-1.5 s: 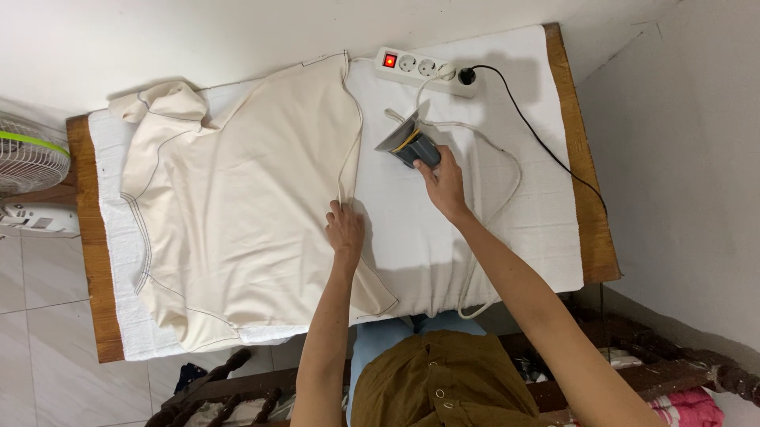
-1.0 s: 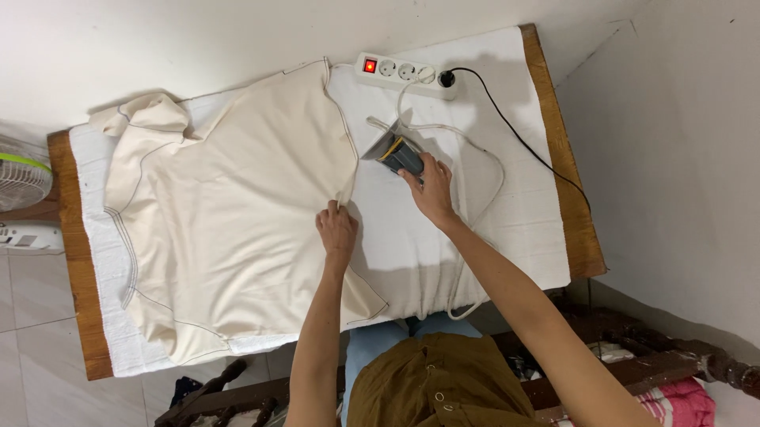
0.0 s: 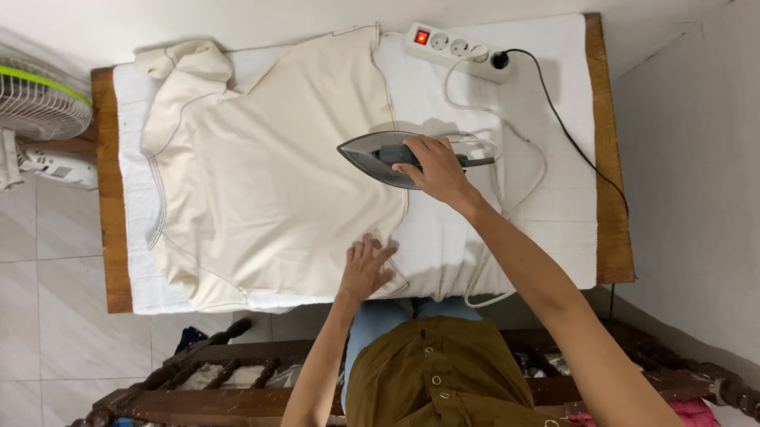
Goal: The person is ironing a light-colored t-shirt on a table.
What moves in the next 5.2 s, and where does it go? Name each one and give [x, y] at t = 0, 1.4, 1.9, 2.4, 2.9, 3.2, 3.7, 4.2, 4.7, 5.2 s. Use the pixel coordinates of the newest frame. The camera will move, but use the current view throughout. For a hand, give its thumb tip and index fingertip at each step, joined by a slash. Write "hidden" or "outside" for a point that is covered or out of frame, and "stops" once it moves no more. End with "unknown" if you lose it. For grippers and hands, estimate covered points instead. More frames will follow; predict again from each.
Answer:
grey electric iron: [394, 159] [427, 226] [417, 235] [424, 237] [433, 231] [449, 221] [456, 219] [452, 219] stops
left hand: [391, 275]/[391, 249] [385, 284]/[379, 265] [378, 292]/[382, 285] [381, 304]/[386, 284] [383, 263]/[361, 234] [396, 270]/[404, 248] [420, 255]/[415, 236] [367, 251]/[369, 243] [386, 259]/[378, 254] [393, 269]/[390, 260]
right hand: [393, 169]/[404, 145] [419, 231]/[428, 211] [409, 240]/[416, 221] [412, 244]/[420, 226] [420, 234]/[428, 214] [437, 220]/[446, 201] [447, 219]/[459, 202] [444, 220]/[456, 205] stops

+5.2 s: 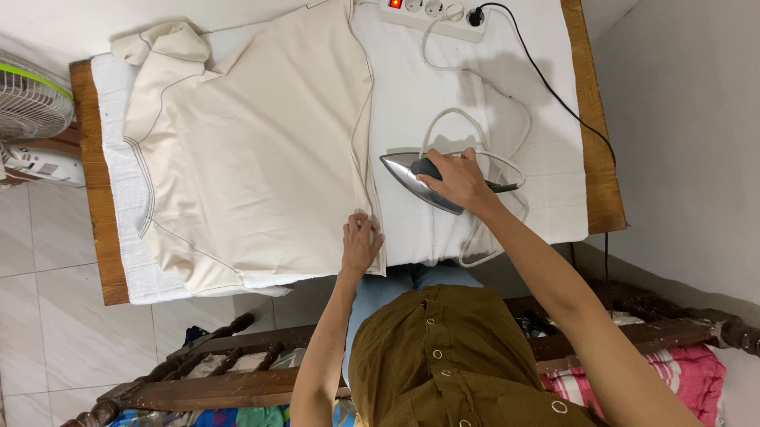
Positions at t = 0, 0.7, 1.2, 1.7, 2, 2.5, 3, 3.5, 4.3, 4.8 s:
grey electric iron: [426, 178] [417, 178] [402, 188] [378, 226] [371, 208] [367, 222] [368, 220] [345, 216] [318, 204] [306, 212]
left hand: [379, 237]/[375, 230] [390, 271]/[398, 247] [380, 269]/[375, 250] [352, 269]/[348, 260] [328, 257]/[322, 248] [312, 251]/[307, 241] [304, 247]/[301, 241] [287, 251]/[277, 243] [276, 254]/[268, 243] [258, 251]/[248, 244]
right hand: [418, 180]/[430, 166] [410, 180]/[422, 166] [392, 193]/[402, 175] [358, 235]/[360, 216] [351, 216]/[356, 199] [348, 235]/[350, 217] [354, 235]/[356, 218] [328, 225]/[332, 208] [302, 216]/[307, 196] [294, 224]/[296, 203]

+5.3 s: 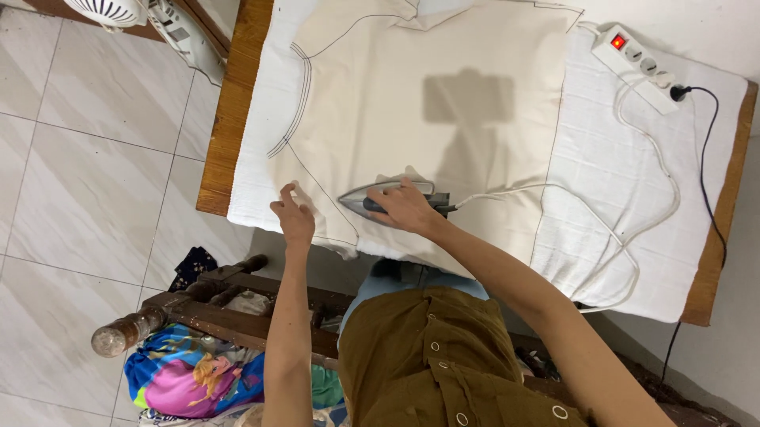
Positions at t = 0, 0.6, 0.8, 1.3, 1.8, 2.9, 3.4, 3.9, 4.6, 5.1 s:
grey electric iron: [387, 203] [381, 202] [375, 210] [370, 209] [364, 202] [340, 192] [338, 171] [364, 196] [396, 175] [388, 152]
left hand: [302, 207]/[289, 184] [312, 200]/[308, 200] [305, 198]/[302, 202] [294, 197]/[287, 200] [294, 199]/[282, 197] [285, 208]/[270, 182] [292, 214]/[273, 189] [305, 208]/[297, 185] [327, 179]/[326, 156] [322, 158]/[315, 138]
right hand: [370, 214]/[374, 197] [362, 211]/[367, 193] [362, 225]/[359, 207] [355, 226]/[355, 207] [346, 211]/[349, 196] [322, 206]/[320, 183] [315, 177]/[316, 153] [346, 208]/[343, 185] [383, 177]/[385, 152] [373, 149]/[381, 126]

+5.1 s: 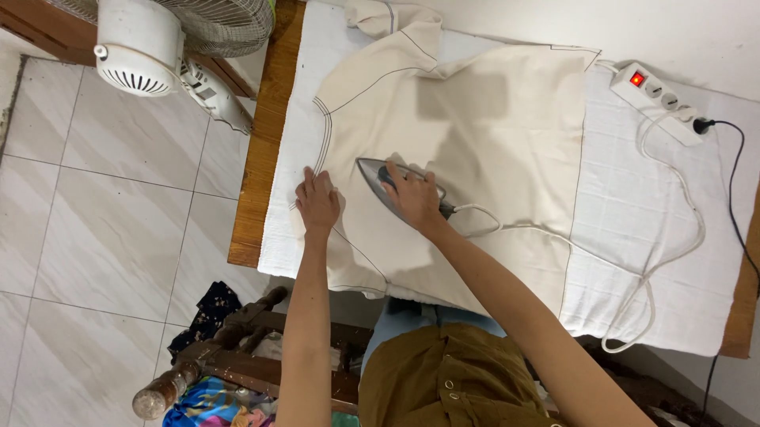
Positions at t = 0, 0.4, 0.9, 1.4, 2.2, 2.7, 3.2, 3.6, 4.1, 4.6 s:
grey electric iron: [399, 187] [393, 206] [368, 173] [391, 194] [469, 183] [465, 244] [518, 232] [566, 216] [537, 251] [525, 232]
left hand: [332, 192]/[325, 172] [321, 185]/[326, 162] [320, 203]/[311, 176] [342, 210]/[333, 186] [383, 223]/[375, 196] [392, 225]/[387, 199] [417, 235]/[418, 212] [438, 239]/[441, 217] [442, 241]/[448, 218] [446, 244]/[453, 221]
right hand: [384, 185]/[391, 162] [379, 212]/[381, 188] [349, 172]/[354, 149] [375, 201]/[374, 178] [457, 184]/[461, 164] [449, 254]/[449, 232] [508, 230]/[515, 212] [565, 208]/[582, 192] [533, 244]/[546, 233] [519, 221]/[534, 216]

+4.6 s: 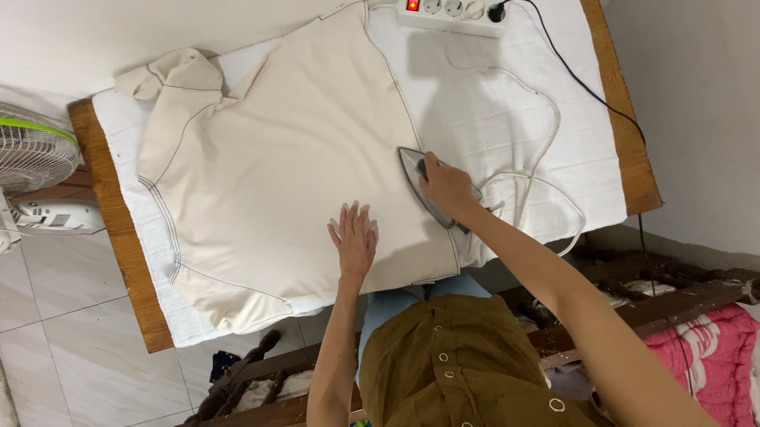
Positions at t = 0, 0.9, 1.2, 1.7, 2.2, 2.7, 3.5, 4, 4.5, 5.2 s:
grey electric iron: [432, 184] [438, 197] [428, 180] [422, 165] [414, 134] [409, 125] [390, 153] [345, 155] [317, 159] [286, 160]
left hand: [372, 230]/[365, 208] [377, 230]/[369, 209] [379, 231]/[371, 210] [383, 224]/[374, 204] [383, 210]/[373, 190] [377, 211]/[367, 189] [361, 215]/[346, 195] [341, 221]/[326, 206] [314, 227]/[297, 211] [288, 233]/[269, 219]
right hand: [421, 177]/[432, 165] [422, 191]/[432, 175] [415, 170]/[421, 160] [404, 153]/[414, 140] [396, 121]/[408, 106] [393, 107]/[403, 92] [379, 157]/[378, 143] [329, 159]/[327, 140] [302, 164]/[296, 143] [276, 165]/[265, 144]

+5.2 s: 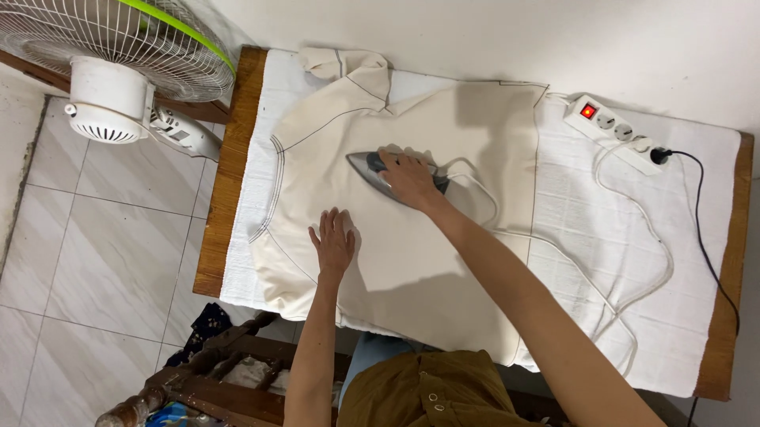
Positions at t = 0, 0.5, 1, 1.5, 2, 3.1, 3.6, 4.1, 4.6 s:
grey electric iron: [392, 174] [372, 177] [376, 180] [344, 172] [363, 155] [413, 190] [446, 188] [482, 187] [520, 191]
left hand: [349, 232]/[340, 212] [319, 206]/[308, 184] [301, 183]/[298, 165] [292, 193]/[281, 167] [322, 199]/[315, 175] [360, 217]/[354, 193] [385, 221]/[384, 198] [405, 224]/[407, 201] [436, 214]/[442, 193]
right hand: [382, 174]/[381, 151] [363, 180]/[360, 160] [368, 188]/[364, 168] [332, 179]/[332, 159] [354, 161]/[356, 138] [405, 189]/[415, 170] [440, 186]/[451, 169] [482, 185]/[493, 174] [521, 185]/[533, 177]

